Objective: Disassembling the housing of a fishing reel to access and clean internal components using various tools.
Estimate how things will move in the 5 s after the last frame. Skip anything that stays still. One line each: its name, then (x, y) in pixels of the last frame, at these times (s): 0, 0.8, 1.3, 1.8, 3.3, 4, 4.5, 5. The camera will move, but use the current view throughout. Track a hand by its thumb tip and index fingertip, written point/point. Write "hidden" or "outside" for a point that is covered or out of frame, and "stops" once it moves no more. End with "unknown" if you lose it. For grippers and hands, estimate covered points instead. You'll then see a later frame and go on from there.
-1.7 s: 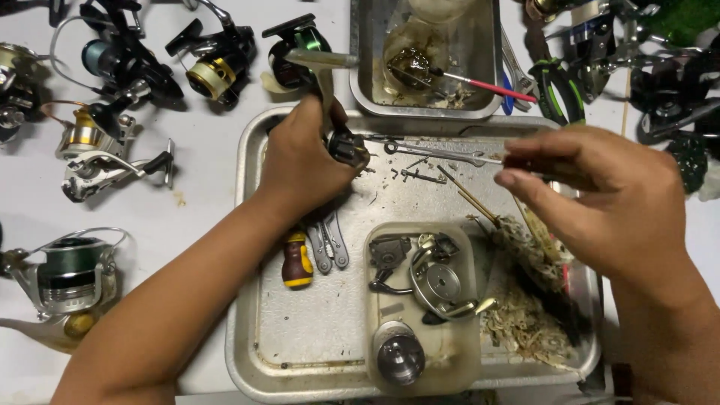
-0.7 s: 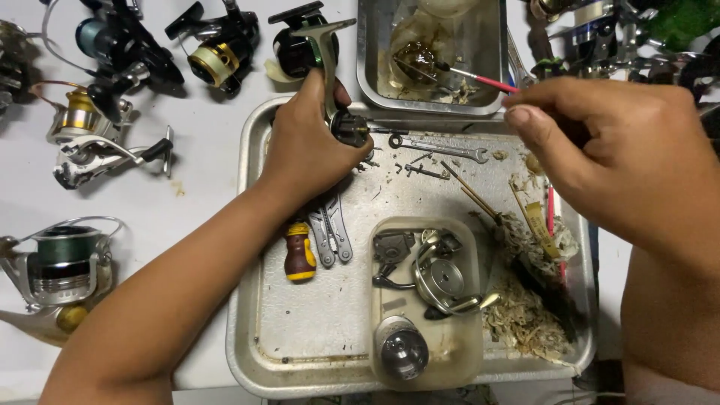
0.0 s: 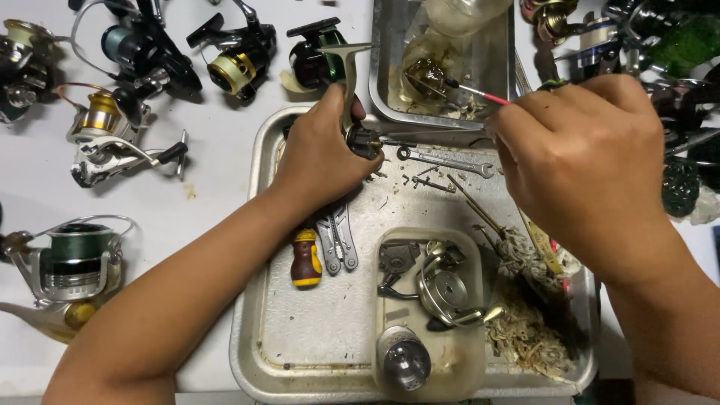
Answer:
silver fishing reel body: (357, 129) (359, 130) (361, 133) (371, 143) stops
long screwdriver with clear and red handle: (486, 144) (464, 147) (458, 156) (457, 175) (480, 173) (489, 170) (487, 172) (479, 175)
left hand: (380, 158)/(356, 123) (382, 156)/(359, 122) (383, 157)/(360, 122) (366, 162)/(358, 137) (377, 172)/(364, 135) (387, 170)/(366, 135) stops
right hand: (497, 100)/(509, 138) (470, 137)/(465, 154) (463, 145)/(460, 159) (478, 188)/(464, 174) (468, 162)/(467, 171) (458, 159)/(451, 155) (455, 162)/(450, 169) (459, 160)/(454, 173)

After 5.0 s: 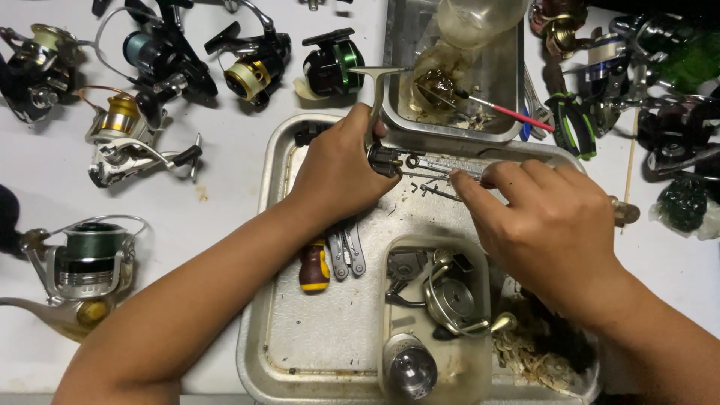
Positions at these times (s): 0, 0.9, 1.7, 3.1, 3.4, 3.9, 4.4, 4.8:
long screwdriver with clear and red handle: (489, 185) (473, 204) (471, 201) (504, 189) stops
right hand: (470, 169)/(464, 182) (472, 221)/(457, 196) (484, 200)/(436, 183) (471, 178)/(470, 188) (473, 177)/(467, 179) (467, 171)/(466, 195) (475, 177)/(462, 197) (459, 173)/(452, 196)

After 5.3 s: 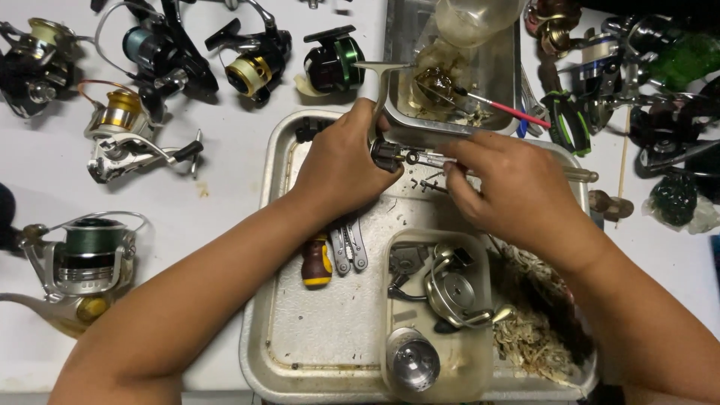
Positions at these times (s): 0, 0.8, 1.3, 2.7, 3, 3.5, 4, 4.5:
silver fishing reel body: (381, 144) (388, 157) (394, 161) (394, 161) (395, 163) (393, 160) stops
long screwdriver with clear and red handle: (493, 166) (464, 165) (448, 155) (434, 148) (433, 141) (432, 148) (429, 138) (429, 139)
left hand: (401, 171)/(381, 134) (396, 180)/(381, 145) (410, 183)/(384, 148) (392, 177)/(385, 148) (396, 179)/(385, 148) (397, 179)/(385, 146) (401, 170)/(384, 144) (404, 169)/(382, 142)
right hand: (450, 168)/(438, 152) (428, 170)/(426, 160) (418, 168)/(415, 167) (416, 159)/(425, 177) (412, 167)/(411, 164) (414, 162)/(424, 174) (407, 160)/(412, 156) (408, 161)/(417, 167)

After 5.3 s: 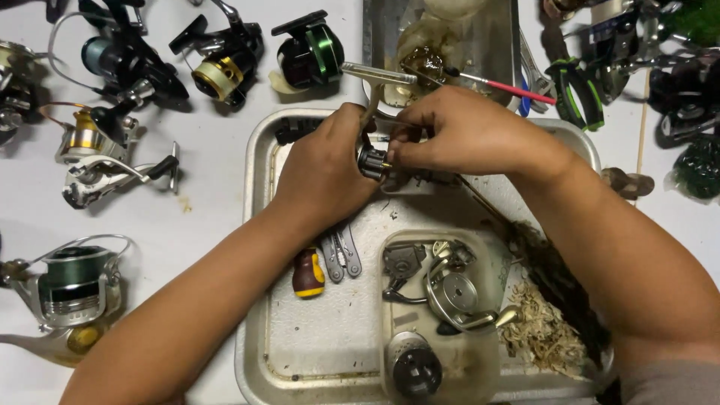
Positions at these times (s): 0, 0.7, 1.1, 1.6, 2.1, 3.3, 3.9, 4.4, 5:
silver fishing reel body: (370, 151) (362, 149) (357, 139) (353, 137) (361, 139) (364, 139) (382, 159) (384, 163) (389, 170)
long screwdriver with clear and red handle: (411, 125) (407, 122) (436, 142) (427, 177) (419, 151) (452, 161) (465, 189) (465, 196) (471, 196)
left hand: (394, 169)/(365, 133) (370, 166)/(348, 135) (361, 163)/(348, 121) (375, 155)/(342, 120) (378, 161)/(349, 127) (362, 163)/(351, 124) (363, 180)/(367, 147) (359, 181)/(370, 152) (382, 192)/(379, 151)
right hand: (385, 152)/(401, 155) (393, 147)/(402, 153) (416, 153)/(409, 163) (414, 183)/(408, 184) (390, 161)/(401, 154) (432, 165)/(418, 149) (445, 189)/(439, 180) (442, 201)/(434, 188) (416, 197)/(409, 174)

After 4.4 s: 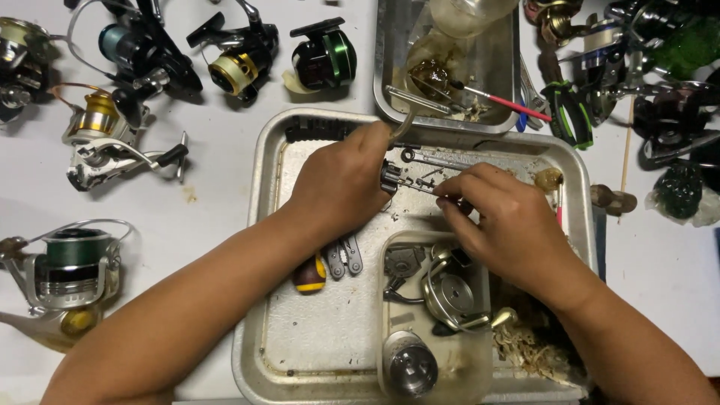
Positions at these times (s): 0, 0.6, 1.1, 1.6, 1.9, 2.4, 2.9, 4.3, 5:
silver fishing reel body: (389, 168) (393, 175) (395, 177) (386, 168) (382, 161) (375, 150) (347, 120) (320, 143) (279, 193)
long screwdriver with clear and red handle: (467, 202) (466, 205) (489, 214) (489, 215) (500, 212) (500, 206) (496, 198) (486, 179) hidden
left hand: (364, 184)/(377, 156) (385, 196)/(385, 156) (381, 195)/(386, 161) (382, 185)/(380, 150) (387, 188)/(382, 145) (412, 169)/(389, 137) (389, 131)/(365, 100) (370, 175)/(350, 115) (324, 219)/(289, 139)
right hand: (444, 207)/(438, 194) (421, 201)/(415, 179) (411, 191)/(415, 190) (414, 193)/(418, 191) (421, 210)/(422, 201) (414, 214)/(415, 206) (481, 199)/(463, 162) (471, 189)/(467, 171) (380, 209)/(373, 200)

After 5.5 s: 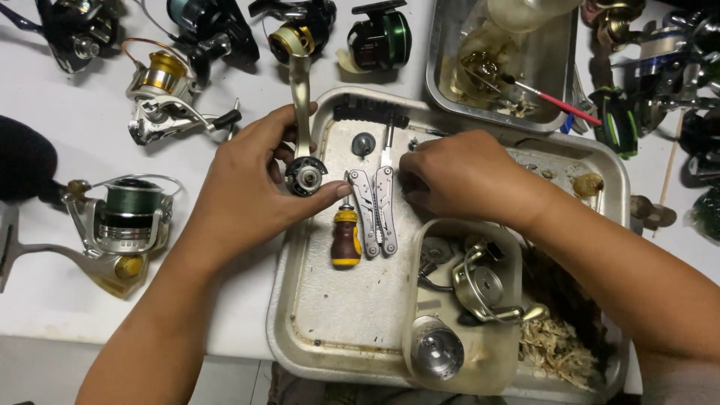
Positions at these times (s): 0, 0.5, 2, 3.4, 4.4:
silver fishing reel body: (304, 164) (304, 163) (467, 169) (333, 160) (317, 137)
small metal retaining ring: hidden hidden (636, 174) (535, 198) (523, 200)
left hand: (346, 192)/(313, 108) (346, 195)/(314, 111) (478, 166)/(488, 128) (330, 159)/(321, 115) (321, 129)/(293, 122)
right hand: (412, 193)/(421, 186) (413, 197)/(425, 184) (635, 183)/(662, 183) (546, 210)/(546, 190) (529, 206)/(528, 190)

